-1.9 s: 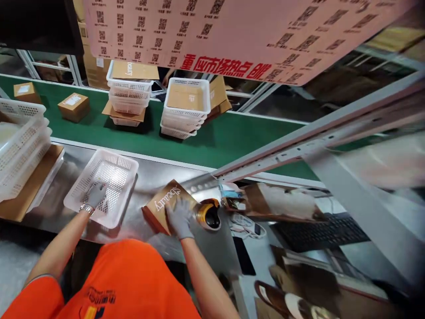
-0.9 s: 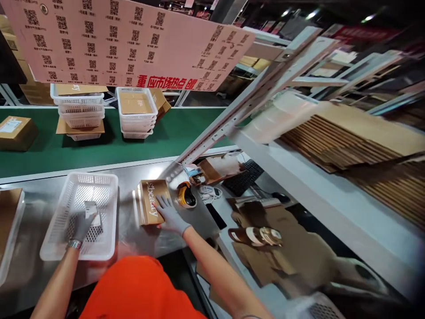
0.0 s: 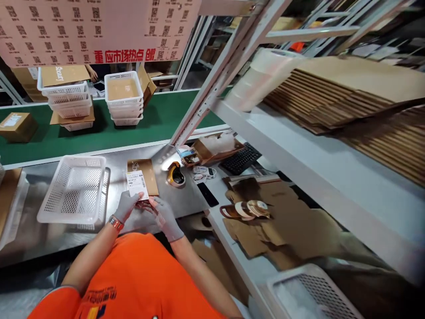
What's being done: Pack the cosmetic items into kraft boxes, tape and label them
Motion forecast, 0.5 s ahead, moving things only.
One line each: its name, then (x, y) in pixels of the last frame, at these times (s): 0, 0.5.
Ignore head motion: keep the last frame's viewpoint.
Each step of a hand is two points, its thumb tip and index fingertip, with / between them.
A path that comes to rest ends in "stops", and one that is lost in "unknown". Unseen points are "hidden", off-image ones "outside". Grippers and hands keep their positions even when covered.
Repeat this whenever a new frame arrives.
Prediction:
white shipping label: (137, 184) (148, 187)
bunch of slim cosmetic cartons: (145, 205) (158, 208)
left hand: (145, 192)/(143, 192) (158, 196)/(154, 197)
right hand: (149, 197)/(145, 200) (160, 201)/(155, 205)

